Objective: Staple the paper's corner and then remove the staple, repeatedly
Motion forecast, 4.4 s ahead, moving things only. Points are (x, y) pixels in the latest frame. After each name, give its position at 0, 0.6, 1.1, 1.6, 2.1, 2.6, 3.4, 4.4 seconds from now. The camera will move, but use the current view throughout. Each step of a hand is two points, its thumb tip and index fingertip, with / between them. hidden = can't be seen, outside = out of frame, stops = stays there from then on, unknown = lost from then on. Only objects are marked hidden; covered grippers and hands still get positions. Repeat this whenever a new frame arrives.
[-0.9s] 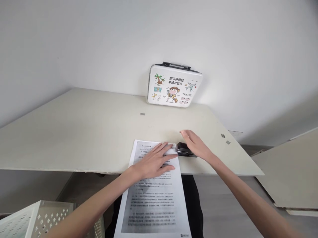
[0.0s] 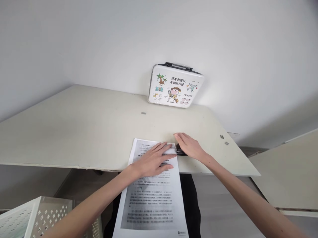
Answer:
printed paper sheets: (152, 184) (152, 176) (151, 178) (153, 180) (157, 174) (159, 160) (160, 156) (194, 133)
black stapler: (186, 149) (186, 150) (187, 148) (187, 149) (196, 151) (198, 151) (197, 151) (213, 143)
left hand: (173, 168)/(177, 156) (173, 168)/(179, 157) (174, 168)/(178, 157) (172, 166)/(176, 153) (167, 154)/(170, 143) (158, 143)/(160, 136) (140, 152)/(144, 141) (179, 141)/(179, 132)
right hand: (178, 135)/(174, 139) (177, 136)/(174, 140) (174, 139)/(172, 139) (187, 140)/(183, 148) (203, 148)/(199, 150) (205, 147)/(200, 150) (197, 153)/(197, 150) (214, 145)/(212, 142)

